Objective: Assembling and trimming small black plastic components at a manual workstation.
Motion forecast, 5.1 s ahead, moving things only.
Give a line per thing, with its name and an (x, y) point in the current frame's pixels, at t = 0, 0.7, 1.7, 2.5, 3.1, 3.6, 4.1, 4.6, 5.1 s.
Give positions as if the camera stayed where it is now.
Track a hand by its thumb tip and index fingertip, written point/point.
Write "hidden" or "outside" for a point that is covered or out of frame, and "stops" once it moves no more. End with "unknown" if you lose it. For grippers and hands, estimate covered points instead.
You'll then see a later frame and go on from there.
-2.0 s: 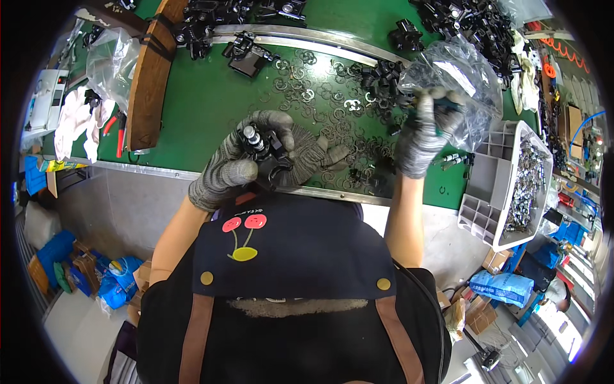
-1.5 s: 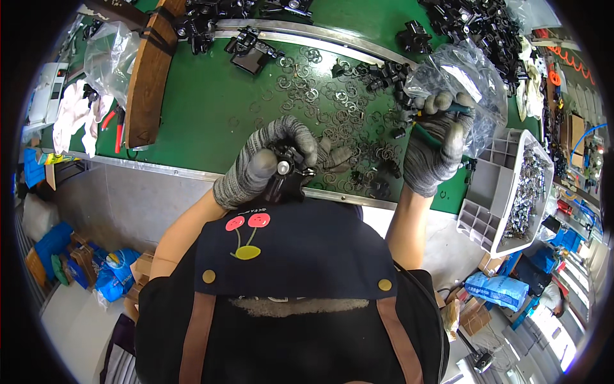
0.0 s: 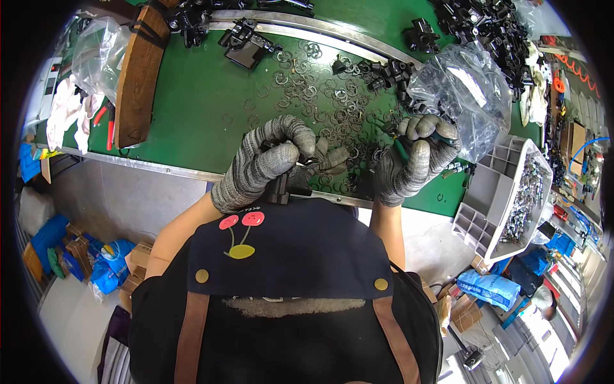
green-handled pliers: (405, 142) (337, 191) (310, 155) (338, 68) (388, 269) (357, 252) (339, 192) (338, 189) (351, 178)
black plastic latch component: (290, 176) (295, 176) (293, 189) (291, 187) (288, 186) (292, 179) (288, 184) (284, 184) (295, 182)
left hand: (293, 154)/(305, 149) (292, 145)/(313, 139) (310, 172)/(312, 117) (283, 153)/(308, 141) (288, 185)/(309, 145) (297, 194)/(313, 148) (299, 202)/(311, 155) (296, 208)/(306, 163) (304, 210)/(323, 162)
right hand: (421, 147)/(446, 127) (540, 208)/(441, 77) (265, 218)/(290, 126) (335, 64)/(349, 58) (322, 214)/(366, 158) (286, 231)/(282, 164) (313, 182)/(321, 135) (300, 187)/(312, 136) (312, 180)/(310, 128)

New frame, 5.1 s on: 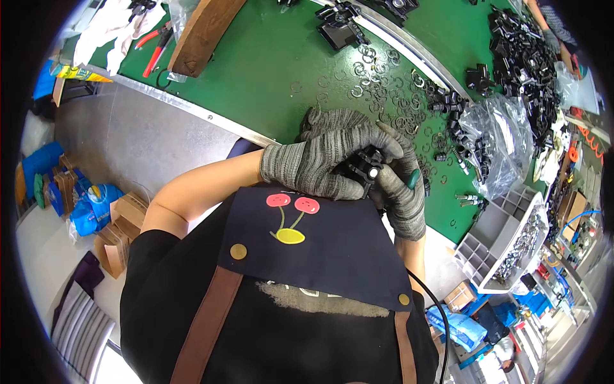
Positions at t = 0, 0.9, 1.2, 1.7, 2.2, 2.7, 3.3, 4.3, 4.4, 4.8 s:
green-handled pliers: (413, 180) (419, 181) (460, 173) (474, 205) (414, 203) (449, 215) (462, 206) (458, 197) (465, 197) (470, 199)
black plastic latch component: (366, 168) outside hidden hidden hidden hidden hidden hidden hidden hidden
black plastic latch component: hidden hidden outside (391, 92) (342, 134) (367, 160) (362, 155) (360, 160) (364, 162) (367, 175)
silver metal lock cylinder: hidden (480, 165) (469, 159) (442, 146) (404, 171) (396, 172) (390, 141) (387, 155) (387, 156) (386, 161)
left hand: (368, 196)/(397, 158) (388, 13)/outside outside (394, 68)/(404, 82) (338, 130)/(352, 87) (369, 172)/(379, 134) (364, 159)/(371, 122) (369, 125)/(375, 130) (374, 127)/(380, 132) (385, 147)/(392, 150)
right hand: (385, 170)/(383, 124) (416, 157)/(423, 141) (466, 178)/(472, 172) (450, 161)/(459, 154) (400, 177)/(414, 174) (423, 202)/(459, 148) (477, 204)/(500, 219) (473, 197)/(490, 215) (485, 198)/(501, 210) (525, 202)/(551, 143)

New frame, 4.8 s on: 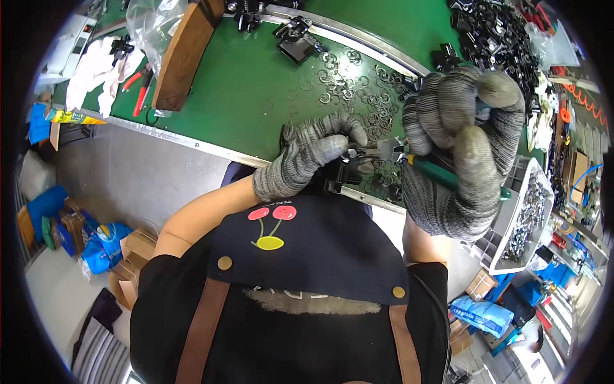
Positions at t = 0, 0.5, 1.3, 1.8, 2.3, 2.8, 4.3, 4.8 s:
green-handled pliers: (414, 159) (384, 178) (446, 130) (383, 170) (372, 177) (390, 214) (403, 164) (469, 182)
black plastic latch component: (340, 170) (338, 171) (327, 167) (327, 155) (327, 159) (332, 168) (350, 157) (382, 142)
silver metal lock cylinder: (351, 153) (345, 155) (336, 159) hidden hidden hidden (358, 161) (401, 145)
left hand: (350, 139)/(360, 142) (351, 152)/(358, 140) (332, 138)/(349, 134) (337, 155)/(349, 137) (338, 177)/(350, 140) (334, 173)/(349, 142) (371, 183)/(378, 140) (401, 179)/(422, 130)
right hand: (475, 145)/(494, 77) (408, 174)/(432, 95) (441, 117)/(448, 111) (344, 159)/(347, 162) (349, 165)/(359, 152) (349, 198)/(405, 180) (370, 152)/(373, 116) (540, 248)/(588, 209)

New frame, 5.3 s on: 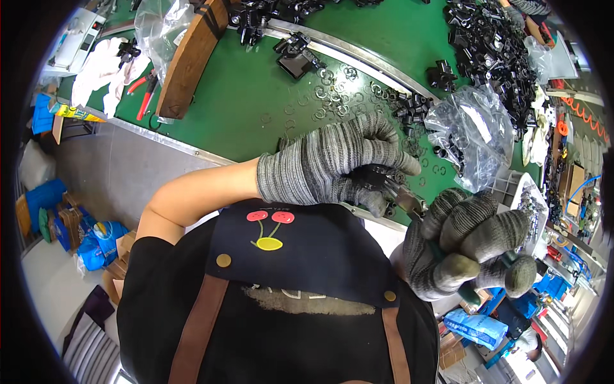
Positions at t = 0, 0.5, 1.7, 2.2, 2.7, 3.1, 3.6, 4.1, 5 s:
green-handled pliers: (424, 213) (485, 178) (453, 210) (469, 188) (420, 187) (449, 191) (447, 174) (375, 190) (439, 170)
black plastic latch component: (374, 180) (377, 63) (384, 172) outside hidden hidden hidden hidden hidden
black plastic latch component: hidden hidden hidden hidden hidden outside (305, 131) (328, 178) (314, 169)
silver metal lock cylinder: (392, 117) (396, 65) hidden hidden hidden hidden hidden hidden hidden
left hand: (381, 207)/(410, 169) (396, 113)/(424, 56) (387, 227)/(438, 173) outside (367, 3)/outside outside (284, 130)/(328, 89) (334, 209)/(357, 147) (315, 132)/(326, 146)
right hand: (508, 280)/(529, 249) (549, 217)/(568, 200) (507, 301)/(543, 303) (515, 192)/(536, 179) (412, 171)/(416, 164) (456, 191)/(460, 180) (409, 148)/(415, 134) (354, 185)/(354, 162) (462, 177)/(484, 151)

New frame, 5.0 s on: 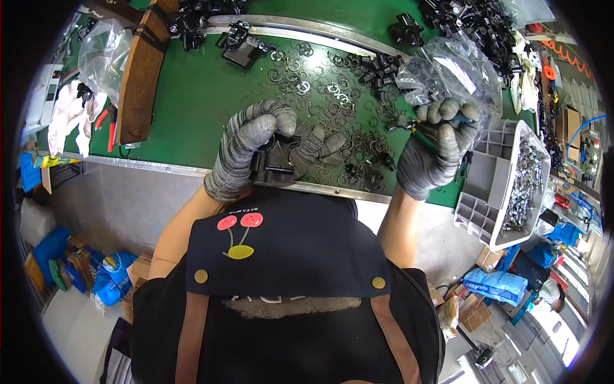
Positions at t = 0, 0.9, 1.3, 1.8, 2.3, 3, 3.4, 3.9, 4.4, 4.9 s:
green-handled pliers: (418, 130) (403, 111) (398, 114) (316, 123) (223, 166) (298, 154) (297, 154) (277, 149) (287, 154) (322, 176)
black plastic latch component: (274, 158) (284, 154) (279, 152) (290, 155) (288, 160) (291, 162) (293, 164) (292, 163) (288, 160) (284, 157)
left hand: (263, 118)/(285, 130) (279, 116)/(299, 125) (275, 113)/(300, 121) (294, 123)/(310, 107) (296, 138)/(311, 113) (298, 149)/(311, 111) stops
right hand: (446, 134)/(468, 100) (412, 99)/(440, 85) (410, 93)/(434, 83) (446, 84)/(403, 13) (242, 235)/(280, 58) (403, 239)/(388, 76) (367, 253)/(306, 110) (359, 245)/(277, 80) (367, 266)/(318, 74) (235, 163)/(254, 100)

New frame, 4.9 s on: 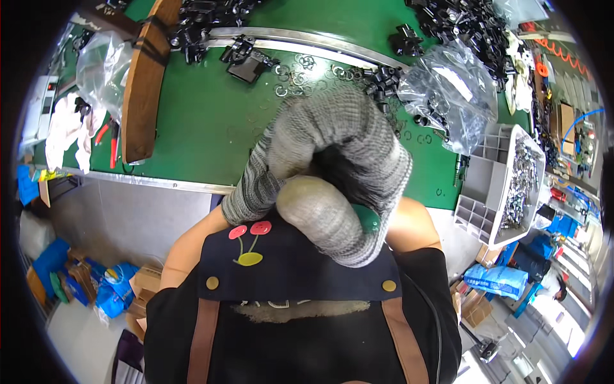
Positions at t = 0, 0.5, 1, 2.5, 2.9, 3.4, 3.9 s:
green-handled pliers: (363, 215) (421, 147) (373, 180) (332, 164) (318, 165) (324, 188) (342, 160)
black plastic latch component: (299, 176) (295, 173) (312, 178) (294, 171) stops
left hand: (299, 170)/(298, 136) (297, 157)/(304, 135) (311, 151)/(315, 129) (287, 155)/(308, 129) (287, 159)/(306, 130) (298, 153)/(309, 128) (303, 171)/(304, 137)
right hand: (285, 205)/(294, 142) (364, 123)/(379, 97) (337, 148)/(344, 142) (340, 164)/(455, 73) (320, 157)/(444, 70) (290, 139)/(310, 66) (317, 159)/(312, 122)

